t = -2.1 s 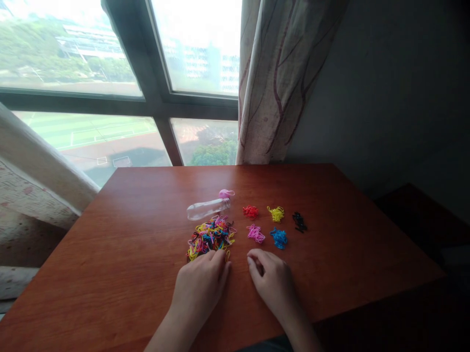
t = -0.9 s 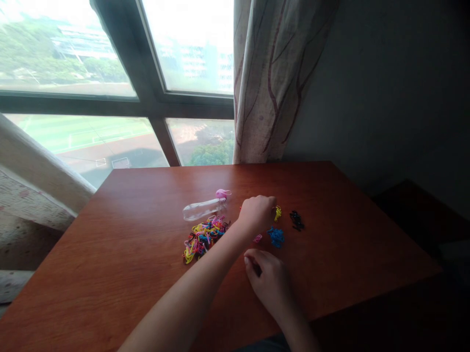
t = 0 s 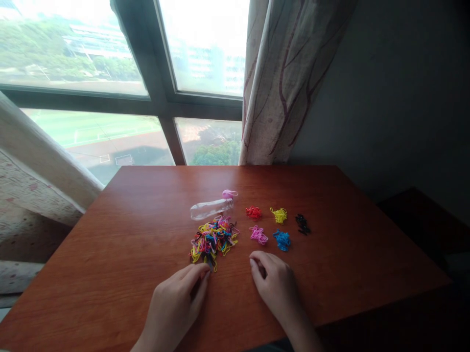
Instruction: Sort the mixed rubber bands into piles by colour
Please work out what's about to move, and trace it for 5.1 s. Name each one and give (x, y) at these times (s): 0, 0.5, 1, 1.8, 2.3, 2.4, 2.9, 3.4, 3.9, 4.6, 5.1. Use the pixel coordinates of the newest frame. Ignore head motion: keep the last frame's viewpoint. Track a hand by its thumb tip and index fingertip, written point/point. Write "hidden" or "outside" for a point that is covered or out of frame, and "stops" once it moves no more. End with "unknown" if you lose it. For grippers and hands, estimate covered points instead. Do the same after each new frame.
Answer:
blue rubber band: hidden hidden hidden (208, 264) (208, 266) (209, 266) (247, 250) (282, 244) hidden hidden hidden
yellow rubber band: (214, 266) (214, 266) (214, 266) (214, 266) (214, 266) (214, 266) (214, 266) (214, 266) (214, 262) (246, 243) (283, 211)
left hand: (205, 275)/(210, 272) (207, 276)/(212, 274) (209, 275)/(213, 274) (203, 271)/(206, 270) (202, 271)/(206, 269) (202, 271)/(205, 269) (202, 272)/(206, 272) (204, 273)/(209, 270) (212, 274)/(211, 272) (238, 249)/(240, 250) (277, 215)/(276, 215)
right hand: (256, 260)/(250, 264) (256, 261)/(249, 262) (255, 260)/(249, 262) (215, 271)/(212, 278) (217, 270)/(213, 278) (217, 269)/(214, 278) (255, 255)/(252, 260) (287, 251)/(285, 251) (246, 264)/(241, 269) stops

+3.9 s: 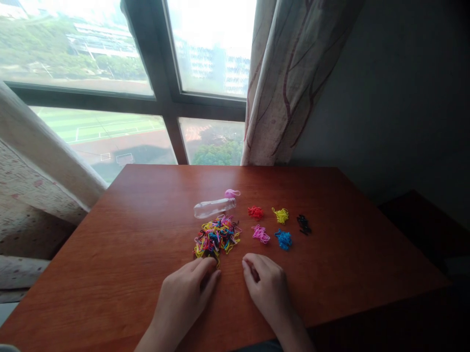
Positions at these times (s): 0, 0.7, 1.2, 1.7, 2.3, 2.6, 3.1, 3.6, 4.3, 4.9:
yellow rubber band: (217, 260) (249, 241) (284, 211) hidden hidden hidden hidden hidden hidden hidden
black rubber band: hidden hidden hidden hidden (214, 259) (220, 265) (301, 230) (305, 227) hidden hidden
left hand: (215, 271)/(214, 269) (241, 247)/(243, 248) (279, 215)/(278, 215) (231, 241)/(234, 242) (209, 270)/(214, 269) (208, 270)/(213, 269) (208, 270)/(213, 268) (208, 270)/(213, 268) (205, 264)/(208, 263) (204, 259)/(207, 247)
right hand: (249, 262)/(243, 267) (247, 264)/(243, 270) (247, 263)/(242, 268) (244, 266)/(239, 271) (221, 265)/(216, 268) (229, 273)/(222, 278) (301, 237)/(301, 238) (310, 229)/(308, 228) (247, 257)/(241, 255) (236, 248)/(228, 232)

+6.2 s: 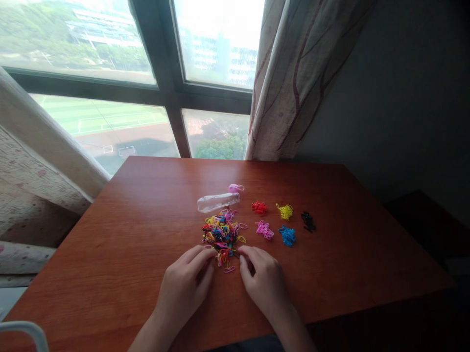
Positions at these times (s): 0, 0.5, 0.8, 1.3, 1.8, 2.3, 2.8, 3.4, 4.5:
red rubber band: (224, 258) (223, 258) (224, 257) (224, 259) (223, 259) (236, 232) (258, 204) hidden hidden
pink rubber band: (228, 270) (228, 270) (228, 270) (228, 270) (228, 270) (228, 270) (228, 271) (228, 271) (265, 232)
left hand: (211, 261)/(218, 256) (214, 261)/(221, 256) (214, 262)/(221, 258) (215, 265)/(223, 256) (215, 264)/(223, 261) (232, 235)/(238, 233) (256, 207)/(260, 204) (228, 234)/(234, 231) (211, 262)/(218, 260)
right hand: (246, 258)/(237, 254) (230, 264)/(228, 266) (233, 261)/(229, 265) (234, 263)/(229, 267) (235, 262)/(229, 265) (238, 270)/(233, 274) (238, 271)/(234, 276) (239, 272)/(234, 275) (271, 233)/(269, 236)

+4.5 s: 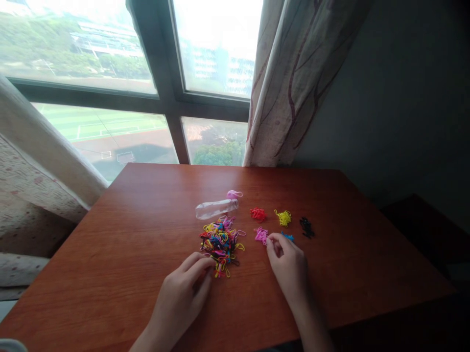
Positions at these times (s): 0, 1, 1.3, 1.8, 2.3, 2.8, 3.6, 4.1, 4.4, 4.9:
yellow rubber band: hidden (227, 272) (227, 271) (257, 251) (287, 219) hidden hidden hidden hidden hidden
red rubber band: hidden hidden hidden hidden hidden (219, 274) (218, 265) (259, 212) (258, 212) hidden
left hand: (209, 271)/(216, 269) (209, 271)/(217, 268) (210, 271)/(217, 268) (209, 272)/(216, 270) (209, 271)/(216, 269) (211, 273)/(219, 270) (215, 267)/(216, 271) (256, 214)/(257, 216) (255, 213)/(256, 213) (230, 246)/(234, 246)
right hand: (270, 240)/(268, 243) (234, 279)/(230, 278) (235, 277)/(230, 281) (266, 257)/(261, 260) (293, 219)/(291, 221) (278, 240)/(274, 240) (247, 270)/(241, 274) stops

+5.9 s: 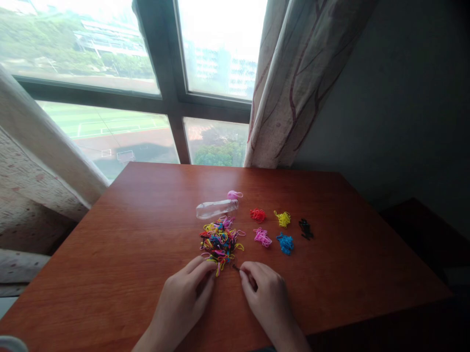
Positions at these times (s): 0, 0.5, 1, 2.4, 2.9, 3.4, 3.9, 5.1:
black rubber band: (236, 267) (277, 248) (307, 235) hidden hidden hidden hidden hidden
pink rubber band: hidden hidden (218, 269) (218, 268) (255, 243) (261, 232) hidden hidden
black rubber band: (232, 262) (232, 262) (232, 262) (232, 262) (232, 262) (232, 262) (232, 262) (262, 256)
left hand: (210, 274)/(218, 272) (210, 274)/(219, 273) (210, 275)/(218, 274) (213, 272)/(214, 271) (246, 244)/(246, 247) (255, 233)/(254, 235) (213, 269)/(218, 268) (211, 274)/(218, 272)
right hand: (246, 271)/(242, 278) (279, 255)/(276, 255) (313, 237)/(311, 237) (252, 266)/(246, 268) (252, 267)/(247, 271) (253, 267)/(245, 270) (250, 267)/(243, 266) (271, 257)/(268, 260)

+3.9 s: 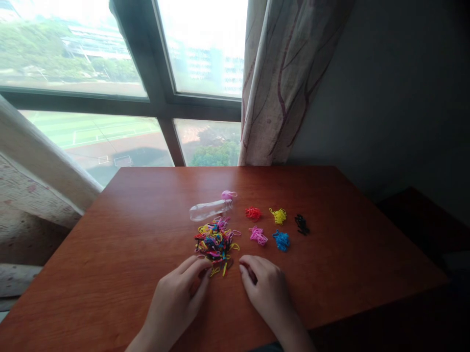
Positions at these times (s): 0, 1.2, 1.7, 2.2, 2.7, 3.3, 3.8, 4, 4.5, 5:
black rubber band: (230, 264) (258, 255) (306, 228) hidden hidden hidden hidden hidden hidden hidden
red rubber band: hidden hidden hidden hidden (218, 276) (218, 276) (215, 276) (216, 276) (217, 277) (245, 217)
left hand: (207, 272)/(213, 270) (206, 277)/(214, 275) (206, 278)/(214, 276) (209, 279)/(215, 278) (210, 278)/(216, 278) (211, 277)/(216, 275) (209, 277)/(213, 275) (210, 280)/(215, 278) (213, 281)/(214, 285) (240, 222)/(239, 225)
right hand: (246, 267)/(239, 267) (267, 255)/(264, 259) (311, 227)/(311, 228) (278, 250)/(276, 251) (245, 268)/(239, 270) stops

